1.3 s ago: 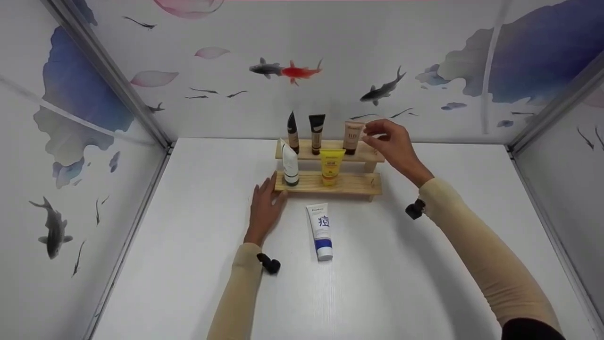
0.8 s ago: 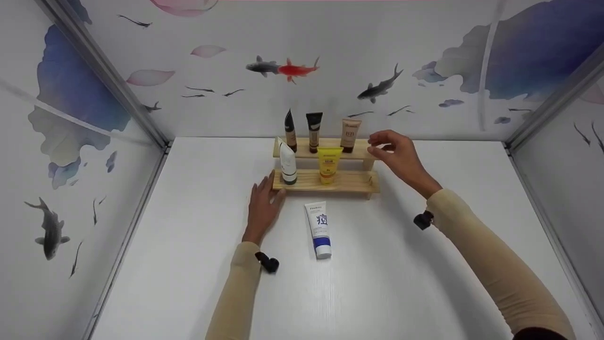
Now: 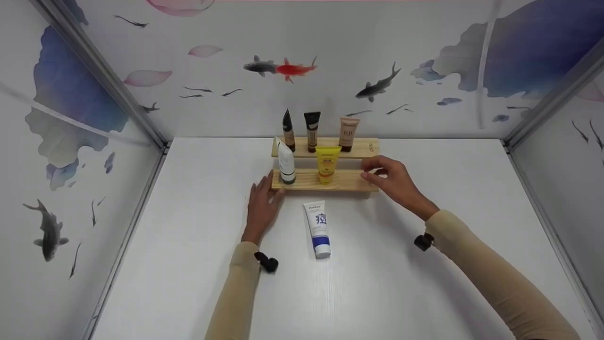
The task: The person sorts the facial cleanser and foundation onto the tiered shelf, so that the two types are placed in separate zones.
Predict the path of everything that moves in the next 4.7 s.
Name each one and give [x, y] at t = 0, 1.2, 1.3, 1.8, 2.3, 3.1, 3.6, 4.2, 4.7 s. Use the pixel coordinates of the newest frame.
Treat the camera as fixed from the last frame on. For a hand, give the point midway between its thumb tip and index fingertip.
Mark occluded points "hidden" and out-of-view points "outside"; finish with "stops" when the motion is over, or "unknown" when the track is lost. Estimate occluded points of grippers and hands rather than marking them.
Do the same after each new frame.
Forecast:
right hand: [364, 171] [344, 203] [342, 204] [335, 207] [329, 211] stops

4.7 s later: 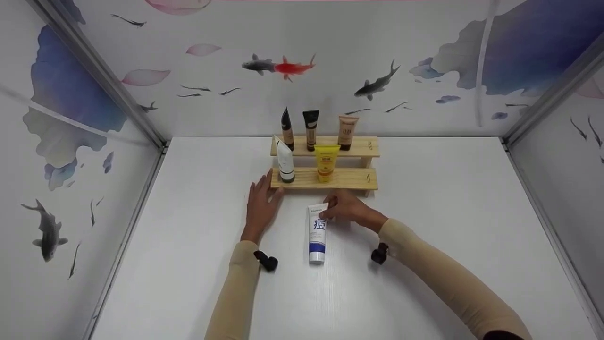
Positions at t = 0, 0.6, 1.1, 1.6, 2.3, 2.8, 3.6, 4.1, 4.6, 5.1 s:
white and blue facial cleanser tube: [317, 233] [320, 233] [327, 223] [336, 216] [349, 206] [358, 197] [366, 178] [363, 168] [359, 164] [357, 161]
right hand: [325, 212] [326, 213] [335, 202] [345, 197] [359, 190] [369, 182] [377, 165] [375, 155] [369, 152] [367, 150]

